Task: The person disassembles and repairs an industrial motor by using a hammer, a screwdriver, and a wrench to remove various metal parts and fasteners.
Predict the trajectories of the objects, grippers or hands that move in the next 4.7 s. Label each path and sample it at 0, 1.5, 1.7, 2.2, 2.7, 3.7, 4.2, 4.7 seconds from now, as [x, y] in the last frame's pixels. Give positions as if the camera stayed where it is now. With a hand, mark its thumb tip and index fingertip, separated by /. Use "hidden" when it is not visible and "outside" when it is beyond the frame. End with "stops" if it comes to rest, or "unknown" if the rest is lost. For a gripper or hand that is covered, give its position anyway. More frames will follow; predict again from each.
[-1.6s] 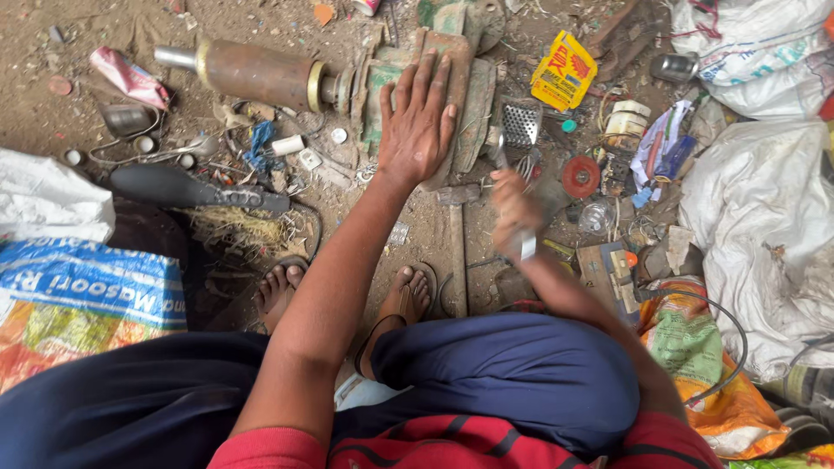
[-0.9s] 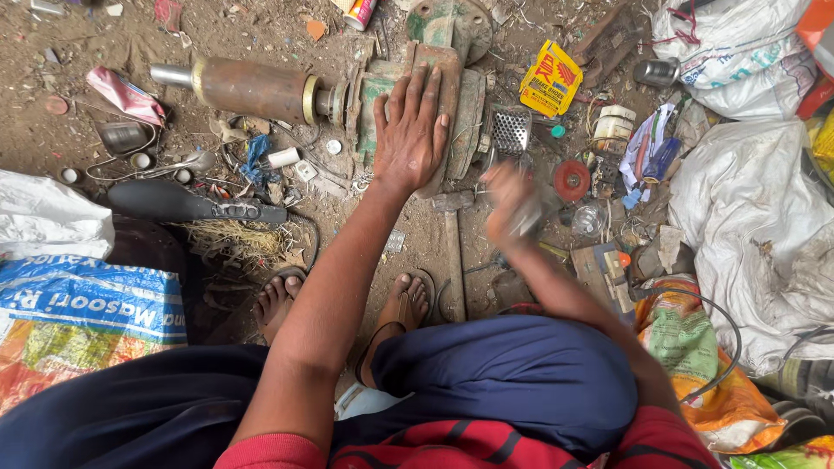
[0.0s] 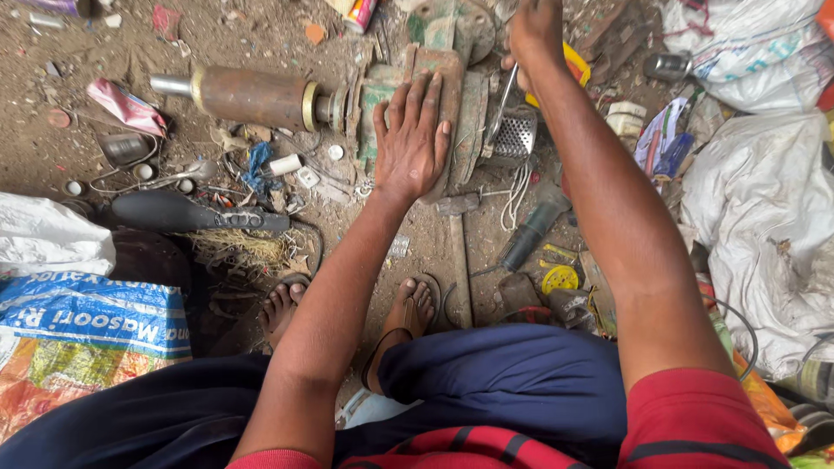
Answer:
steel open-ended wrench: [512, 78] [513, 211] [512, 225] [540, 168] [532, 167] stops
right hand: outside/[522, 3] [504, 237]/[500, 228] [489, 251]/[488, 239] [489, 166]/[494, 128] [485, 167]/[494, 139] [496, 157]/[494, 140] [499, 161]/[493, 140] [499, 164]/[497, 142]

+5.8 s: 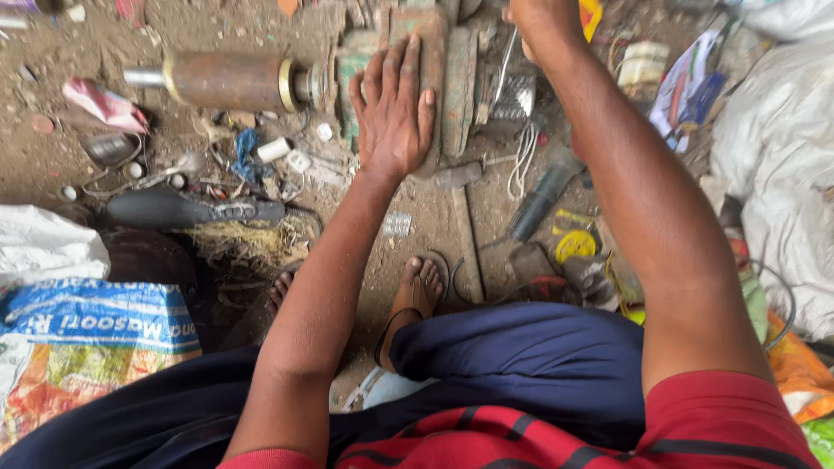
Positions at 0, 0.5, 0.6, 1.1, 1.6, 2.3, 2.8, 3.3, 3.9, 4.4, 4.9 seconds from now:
steel open-ended wrench: hidden hidden hidden [481, 180] [546, 100] [538, 105] [533, 104] [529, 113] [528, 109] [533, 108] [529, 113]

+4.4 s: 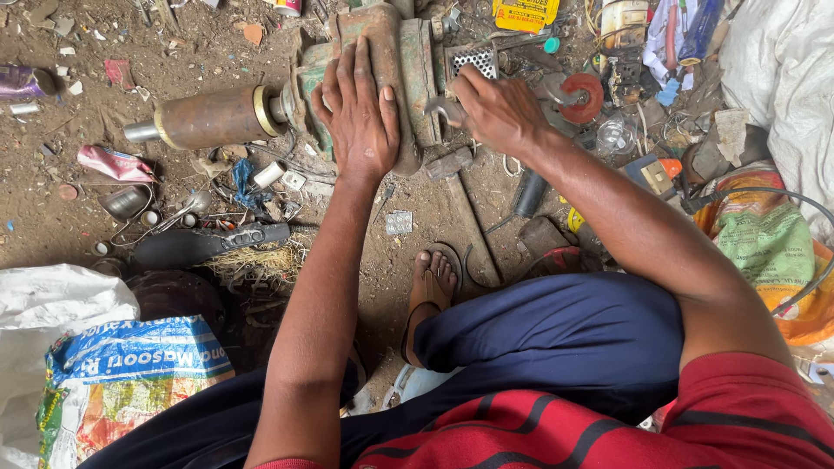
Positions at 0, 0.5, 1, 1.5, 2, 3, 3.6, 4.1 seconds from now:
steel open-ended wrench: [506, 103] [500, 109] [503, 113] [500, 105] [500, 102] [485, 201] [471, 229] [486, 229]
left hand: [388, 89]/[360, 41] [387, 89]/[361, 44] [390, 91]/[363, 44] [389, 90]/[361, 42] [389, 90]/[360, 41] [391, 90]/[363, 44] [428, 104]/[370, 35] [278, 155]/[266, 144]
right hand: [456, 107]/[465, 93] [456, 112]/[458, 90] [470, 112]/[462, 95] [469, 102]/[463, 94] [449, 108]/[460, 92] [437, 203]/[439, 179] [450, 212]/[450, 201] [482, 236]/[473, 232]

